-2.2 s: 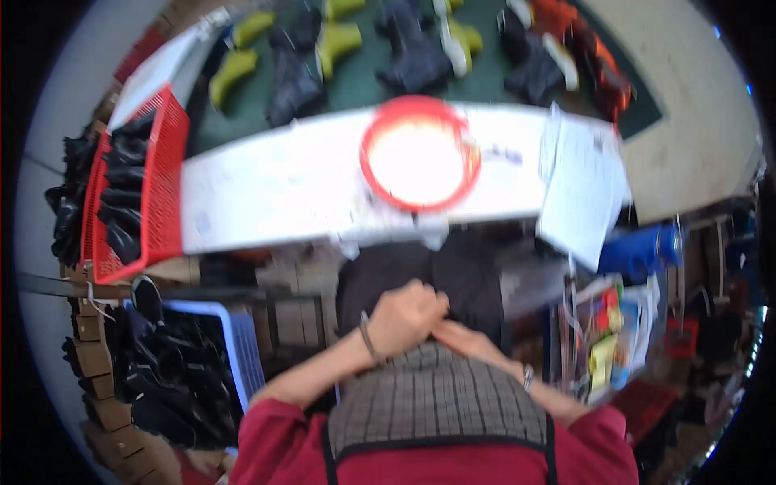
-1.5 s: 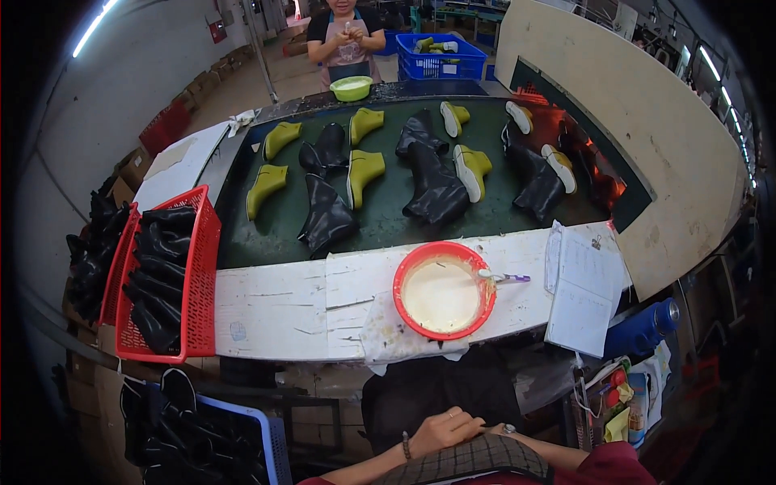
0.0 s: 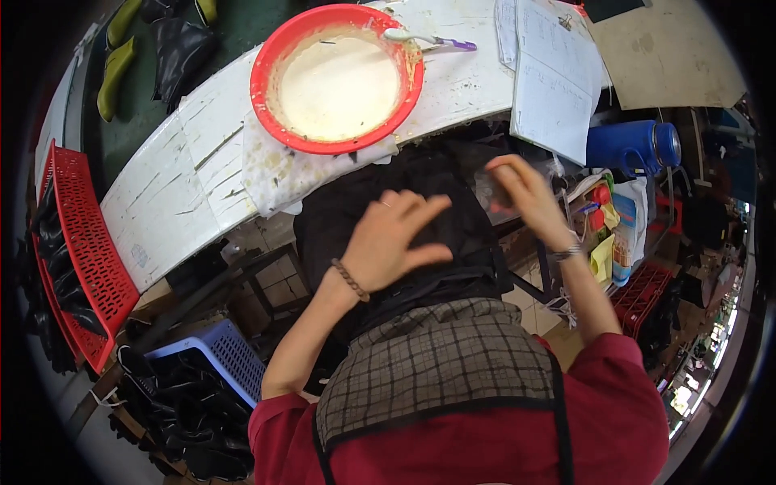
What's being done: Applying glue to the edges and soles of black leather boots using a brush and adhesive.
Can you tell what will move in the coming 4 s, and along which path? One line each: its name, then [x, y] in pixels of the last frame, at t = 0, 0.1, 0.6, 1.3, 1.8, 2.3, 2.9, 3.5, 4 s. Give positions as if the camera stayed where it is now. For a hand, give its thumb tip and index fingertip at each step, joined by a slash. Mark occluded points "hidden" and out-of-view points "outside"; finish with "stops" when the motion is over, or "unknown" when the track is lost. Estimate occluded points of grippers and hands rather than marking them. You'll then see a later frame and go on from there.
small brown rubber ball: hidden hidden [438, 175] hidden hidden [459, 153] [468, 208] [420, 191] [419, 159]
left hand: [436, 245]/[434, 212] [439, 261]/[439, 245] [410, 266]/[423, 247] [452, 272]/[450, 250] [444, 271]/[444, 253] [438, 269]/[440, 255] [437, 275]/[439, 263] stops
right hand: [494, 173]/[486, 172] [443, 177]/[444, 174] [428, 163]/[432, 164] [439, 130]/[442, 136] [422, 129]/[432, 130] [436, 159]/[444, 158] [453, 187]/[454, 192] [405, 191]/[414, 185] [407, 160]/[416, 156]

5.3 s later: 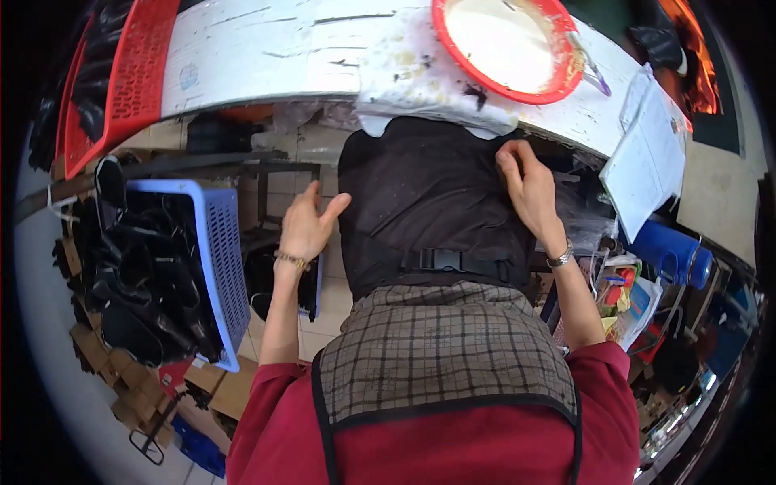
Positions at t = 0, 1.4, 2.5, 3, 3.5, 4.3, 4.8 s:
small brown rubber ball: hidden hidden hidden hidden [539, 216] [529, 238] [521, 244]
left hand: [345, 194]/[323, 185] [325, 170]/[339, 172] [343, 160]/[339, 166] [306, 131]/[292, 145] [296, 157]/[295, 147] [461, 251]/[481, 228] [483, 265]/[460, 261]
right hand: [499, 153]/[505, 152] [395, 171]/[400, 161] [448, 164]/[459, 152] [552, 167]/[554, 168] [523, 207]/[529, 199] [511, 248]/[527, 220] [498, 264]/[507, 243]

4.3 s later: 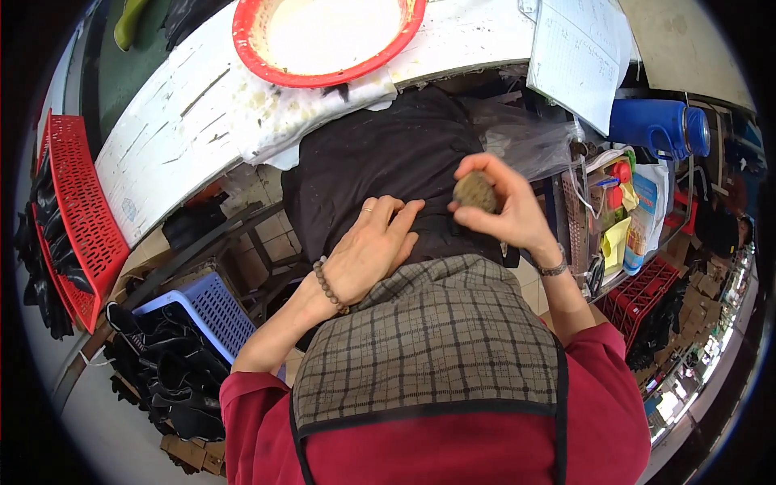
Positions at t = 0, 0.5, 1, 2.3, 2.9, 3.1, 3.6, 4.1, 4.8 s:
left hand: [411, 238]/[420, 207] [439, 242]/[421, 245] [409, 223]/[409, 201] [440, 223]/[457, 210] [445, 228]/[450, 227] [440, 227]/[445, 228] [452, 238]/[452, 236] [430, 192]/[427, 172] [403, 133]/[392, 131]
right hand: [458, 212]/[463, 175] [455, 233]/[455, 208] [456, 211]/[465, 173] [434, 235]/[418, 210] [424, 237]/[406, 212] [427, 238]/[407, 214] [435, 240]/[412, 221] [447, 236]/[421, 224] [456, 217]/[428, 217]

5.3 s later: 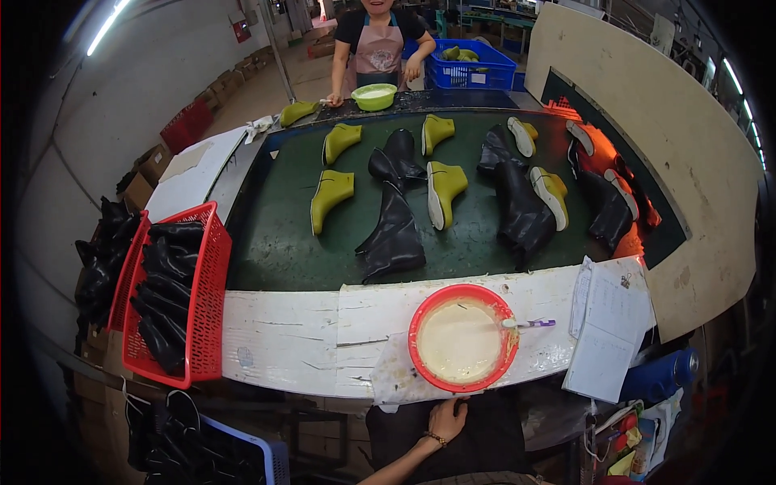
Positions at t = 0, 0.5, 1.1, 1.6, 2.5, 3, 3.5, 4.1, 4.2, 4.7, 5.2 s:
left hand: [466, 404]/[465, 397] [464, 398]/[457, 398] [471, 414]/[483, 396] [499, 406]/[496, 378] [442, 406]/[442, 394] [344, 372]/[345, 369] [412, 388]/[398, 381] [359, 396]/[369, 393] [353, 396]/[364, 391] [475, 399]/[475, 381] [441, 379]/[434, 375]
right hand: [510, 463]/[488, 468] [509, 466]/[493, 469] [520, 393]/[500, 381] [514, 440]/[475, 337] [430, 473]/[401, 391] [416, 447]/[400, 381] [413, 433]/[408, 370] [454, 367]/[470, 315] [463, 361]/[480, 310] [462, 378]/[496, 303] [477, 358]/[489, 300]

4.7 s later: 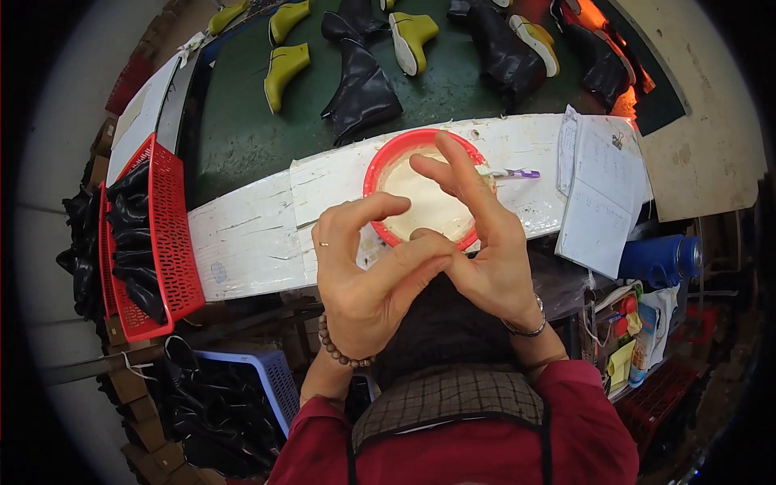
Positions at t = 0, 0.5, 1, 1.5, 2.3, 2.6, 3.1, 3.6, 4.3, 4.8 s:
left hand: [441, 266]/[435, 241] [384, 241]/[377, 236] [531, 278]/[524, 212] [553, 270]/[545, 208] [556, 273]/[542, 192] [550, 316]/[549, 242] [540, 276]/[529, 210] [548, 263]/[512, 179] [561, 283]/[557, 222] [565, 265]/[548, 206]
right hand: [423, 239]/[447, 132] [437, 210]/[444, 136] [470, 173]/[470, 137] [514, 162]/[524, 138] [539, 175]/[562, 138] [561, 174]/[587, 135] [530, 172]/[553, 135] [507, 175]/[528, 149] [570, 176]/[583, 157] [526, 187]/[545, 158]

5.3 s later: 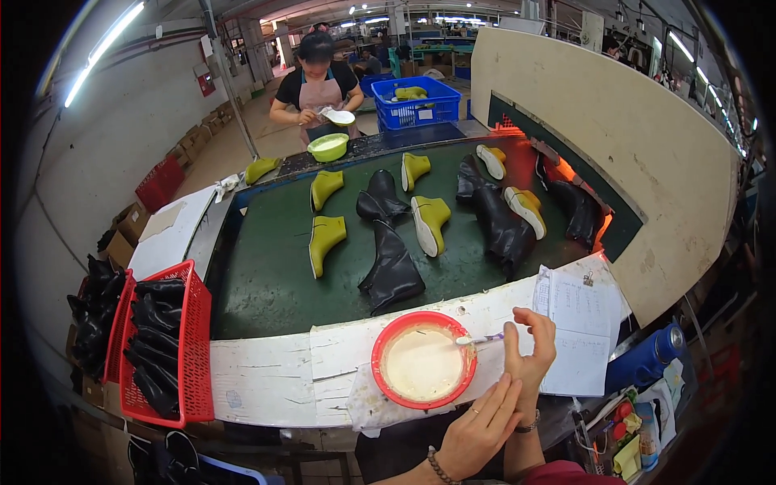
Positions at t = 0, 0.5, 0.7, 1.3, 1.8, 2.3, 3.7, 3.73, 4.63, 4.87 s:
left hand: [519, 411]/[514, 383] outside/[492, 474] [487, 479]/[491, 474] outside/[535, 447] outside/[480, 460] outside outside outside outside outside
right hand: [512, 326]/[517, 314] [535, 327]/[527, 337] [533, 330]/[525, 341] [531, 329]/[523, 340] [531, 328]/[525, 339] [528, 328]/[522, 342] [517, 329]/[513, 341] stops

